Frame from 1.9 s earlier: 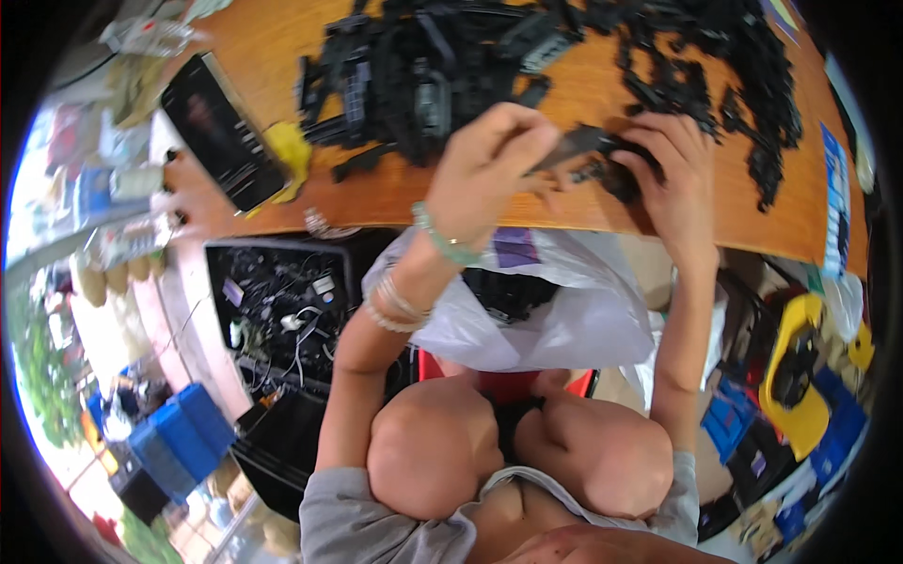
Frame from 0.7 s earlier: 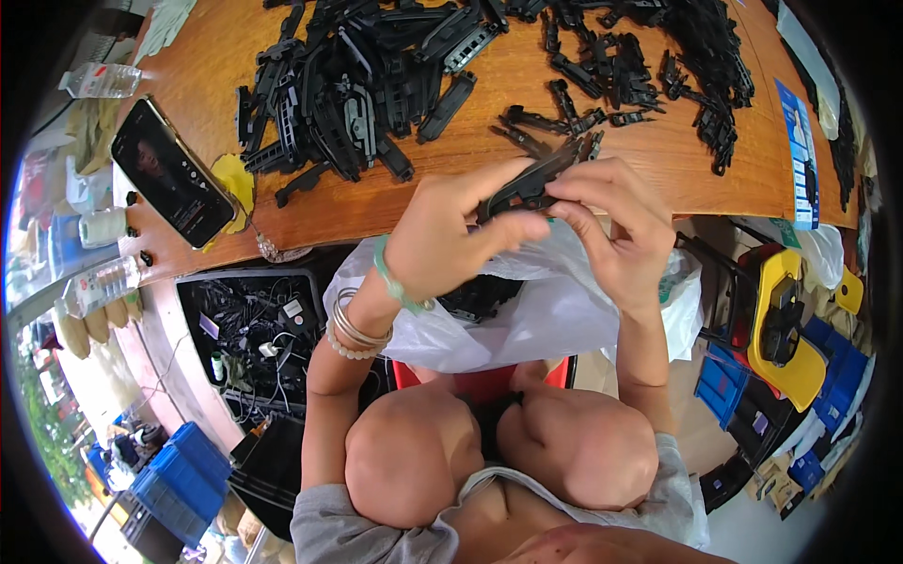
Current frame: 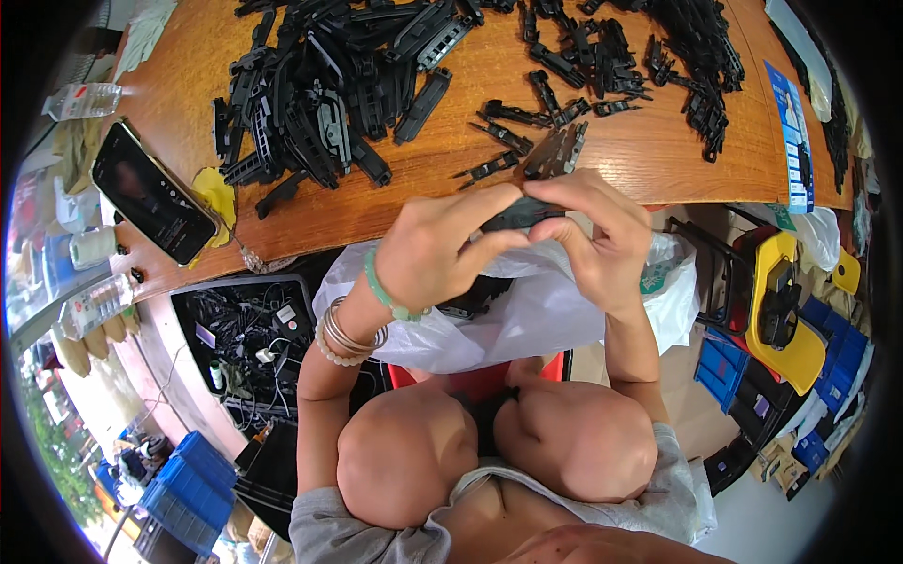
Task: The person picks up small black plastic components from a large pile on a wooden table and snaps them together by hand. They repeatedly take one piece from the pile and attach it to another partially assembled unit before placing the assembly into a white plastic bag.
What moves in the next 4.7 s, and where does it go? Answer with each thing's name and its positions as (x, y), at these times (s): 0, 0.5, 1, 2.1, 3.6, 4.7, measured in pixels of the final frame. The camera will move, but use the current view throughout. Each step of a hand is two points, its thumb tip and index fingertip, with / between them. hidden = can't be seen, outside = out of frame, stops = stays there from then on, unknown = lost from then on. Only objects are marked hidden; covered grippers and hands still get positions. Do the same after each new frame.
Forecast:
black plastic housing: (422, 106) (437, 90) (493, 162) (517, 217) hidden hidden
black plastic forked clip: (487, 169) (475, 178) (520, 216) (545, 218) hidden hidden
black plastic housing: hidden hidden hidden hidden (527, 174) (467, 318)
black plastic forked clip: (502, 134) (502, 134) (502, 134) (502, 134) (514, 216) hidden
left hand: (517, 241)/(516, 191) (434, 105)/(417, 94) (471, 172)/(470, 155) (512, 237)/(516, 195) (503, 201)/(505, 170) (450, 127)/(439, 105)
right hand: (529, 221)/(535, 188) (498, 183)/(495, 161) (531, 220)/(527, 188) (532, 220)/(537, 189) (531, 216)/(529, 195) (507, 213)/(507, 198)

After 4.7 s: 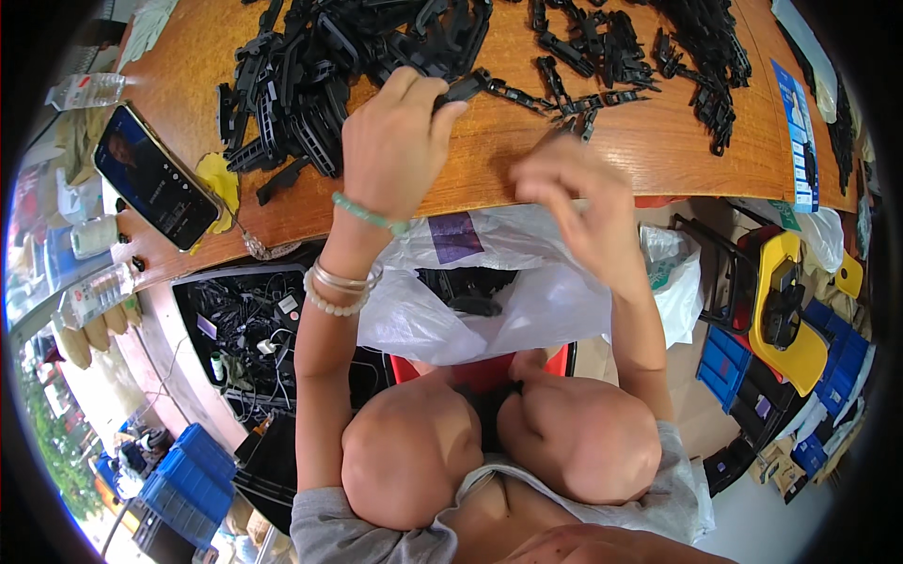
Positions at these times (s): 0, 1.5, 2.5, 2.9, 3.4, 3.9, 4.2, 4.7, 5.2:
black plastic housing: (460, 90) (538, 199) (529, 209) (526, 208) (546, 247) hidden hidden hidden hidden
black plastic forked clip: (518, 96) (546, 221) (549, 214) (555, 210) (570, 260) hidden hidden hidden hidden
black plastic housing: hidden hidden hidden hidden hidden (462, 14) (473, 26) (545, 160) (532, 195)
black plastic forked clip: hidden hidden hidden hidden hidden hidden (563, 145) (555, 207) (548, 212)
left hand: (461, 112)/(451, 90) (522, 237)/(522, 175) (513, 228)/(518, 193) (533, 222)/(535, 187) (536, 274)/(545, 242) (470, 21)/(457, 15) (462, 42)/(448, 39) (516, 164)/(524, 155) (533, 221)/(528, 180)
right hand: (518, 199)/(518, 184) (542, 223)/(556, 196) (535, 223)/(544, 187) (545, 220)/(547, 174) (537, 283)/(533, 215) (582, 197)/(582, 180) (597, 152)/(593, 135) (592, 197)/(591, 181) (560, 219)/(571, 185)

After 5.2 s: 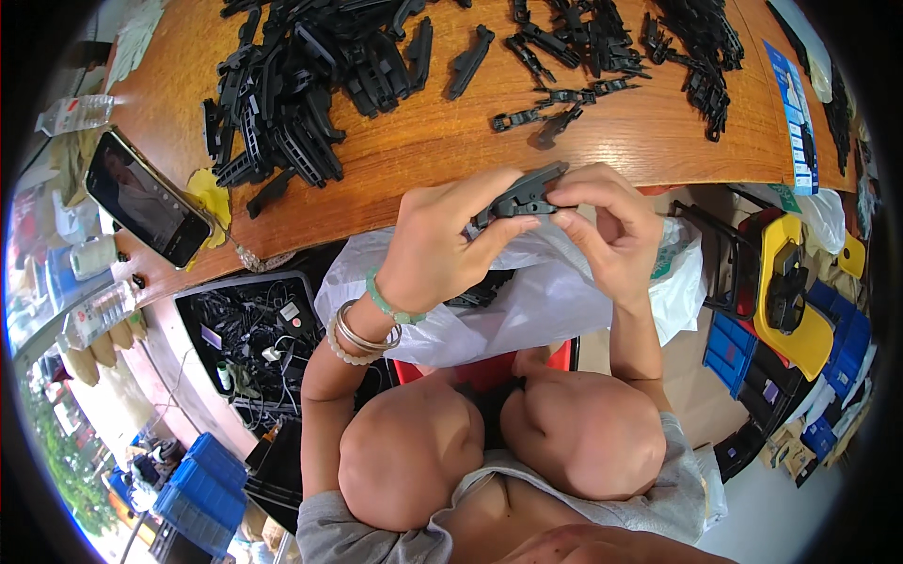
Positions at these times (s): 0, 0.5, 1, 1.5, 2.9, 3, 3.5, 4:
black plastic housing: (519, 193) (532, 215) hidden hidden hidden hidden hidden hidden
black plastic forked clip: (536, 210) (560, 215) hidden hidden hidden hidden hidden hidden
black plastic housing: (470, 62) (470, 62) (465, 45) (530, 124) (520, 220) (488, 295) hidden hidden
black plastic forked clip: (559, 124) (559, 124) (552, 126) (556, 168) (551, 219) hidden hidden hidden
black plastic housing: (419, 54) (419, 54) (419, 54) (419, 54) (419, 54) (419, 54) (465, 76) (510, 145)
black plastic forked clip: (518, 118) (518, 118) (518, 118) (518, 118) (518, 118) (518, 118) (513, 132) (517, 181)
left hand: (522, 220)/(514, 178) (529, 235)/(526, 201) (456, 93)/(482, 62) (513, 128)/(512, 110) (506, 224)/(507, 182) (434, 116)/(444, 99) (449, 111)/(465, 88) (484, 130)/(494, 116)
right hand: (549, 217)/(558, 181) (541, 225)/(556, 185) (584, 138)/(573, 119) (593, 154)/(584, 137) (534, 221)/(546, 177) (516, 271)/(513, 246) (547, 136)/(541, 119) (550, 183)/(549, 172)

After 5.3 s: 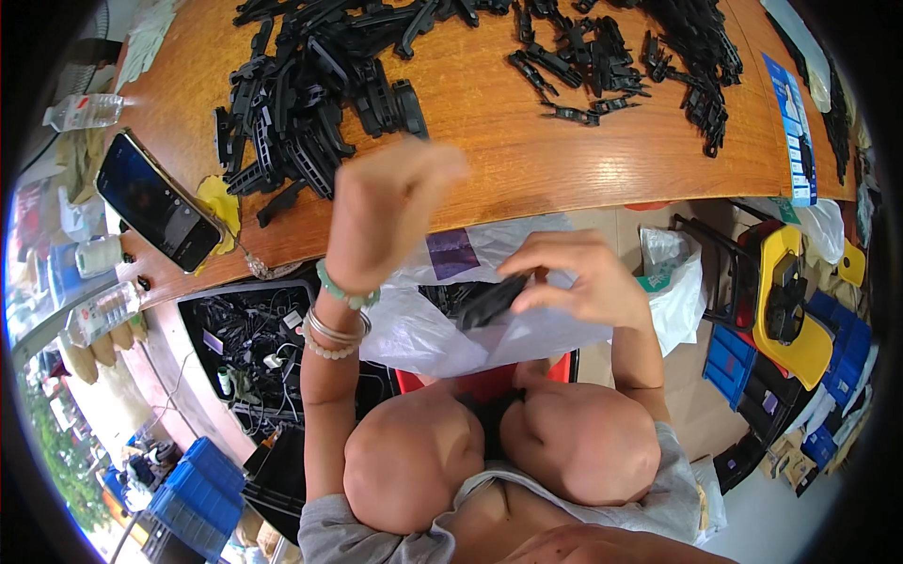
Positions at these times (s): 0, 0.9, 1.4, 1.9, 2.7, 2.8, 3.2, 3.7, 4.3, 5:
black plastic housing: (409, 110) (441, 159) (512, 196) (518, 226) hidden hidden hidden hidden hidden hidden
black plastic forked clip: (570, 113) (569, 189) (538, 207) (547, 224) hidden hidden hidden hidden hidden hidden
black plastic housing: hidden hidden hidden hidden hidden hidden hidden (455, 46) (539, 182) (513, 218)
black plastic forked clip: hidden hidden hidden hidden hidden hidden (526, 95) (537, 118) (552, 211) (541, 219)
left hand: (453, 172)/(457, 153) (457, 156)/(441, 140) (524, 224)/(523, 177) (513, 245)/(515, 201) (365, 75)/(323, 43) (392, 82)/(350, 43) (419, 116)/(405, 51) (448, 66)/(448, 39) (522, 188)/(520, 164) (509, 236)/(509, 192)
right hand: (520, 284)/(515, 254) (565, 186)/(580, 137) (544, 210)/(550, 183) (530, 231)/(535, 193) (547, 156)/(543, 133) (543, 107)/(539, 83) (543, 112)/(542, 101) (552, 132)/(556, 119) (548, 217)/(555, 197) (524, 224)/(527, 185)

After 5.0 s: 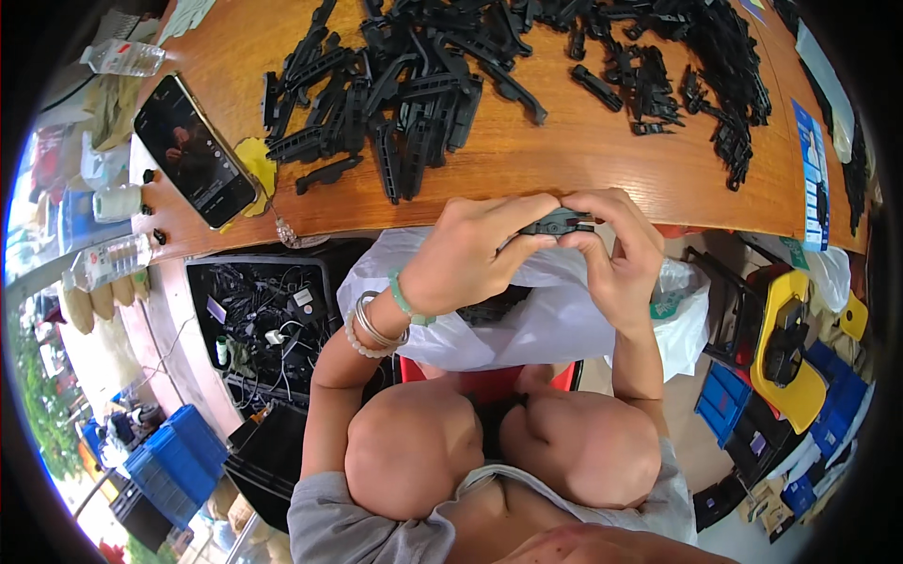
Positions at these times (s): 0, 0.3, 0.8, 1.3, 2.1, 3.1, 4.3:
black plastic housing: (516, 93) (516, 93) (508, 88) (513, 125) (547, 192) (540, 218) hidden
black plastic forked clip: (595, 87) (595, 87) (594, 83) (621, 115) (575, 207) (568, 218) hidden
black plastic forked clip: hidden hidden hidden (590, 133) (590, 133) (590, 133) (593, 191)
left hand: (544, 238)/(550, 197) (541, 247)/(548, 203) (542, 126)/(519, 107) (498, 137)/(507, 121) (545, 213)/(548, 180) (536, 229)/(533, 198) (491, 190)/(503, 169)
right hand: (559, 229)/(568, 193) (563, 233)/(570, 205) (608, 88)/(611, 81) (612, 132)/(615, 126) (574, 205)/(589, 162) (555, 223)/(561, 191) (583, 206)/(589, 166)

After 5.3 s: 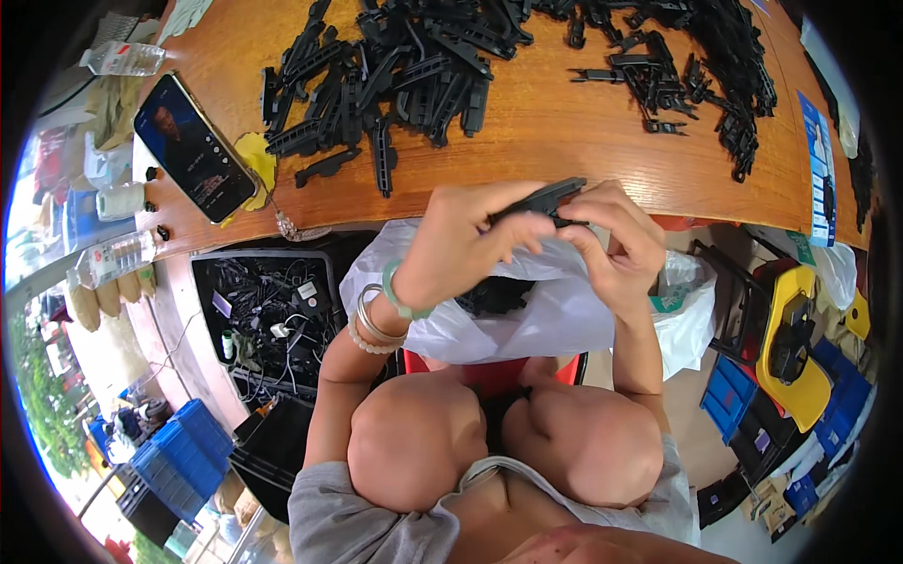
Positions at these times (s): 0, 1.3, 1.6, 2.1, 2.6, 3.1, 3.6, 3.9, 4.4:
black plastic housing: hidden (412, 57) (392, 63) (558, 169) (558, 194) (550, 208) (546, 215) (542, 218) hidden
black plastic forked clip: (595, 75) (595, 74) (579, 92) (587, 196) (576, 211) (567, 224) (572, 228) (575, 214) hidden
left hand: (546, 220)/(548, 197) (417, 82)/(412, 59) (407, 71)/(407, 62) (533, 181)/(552, 165) (556, 230)/(562, 183) (546, 237)/(541, 187) (542, 239)/(544, 200) (544, 239)/(543, 201) (438, 108)/(433, 102)
right hand: (557, 226)/(563, 209) (610, 85)/(609, 68) (590, 94)/(592, 78) (577, 198)/(572, 169) (578, 214)/(583, 188) (562, 207)/(591, 164) (552, 232)/(560, 187) (555, 226)/(561, 198) (590, 203)/(591, 188)

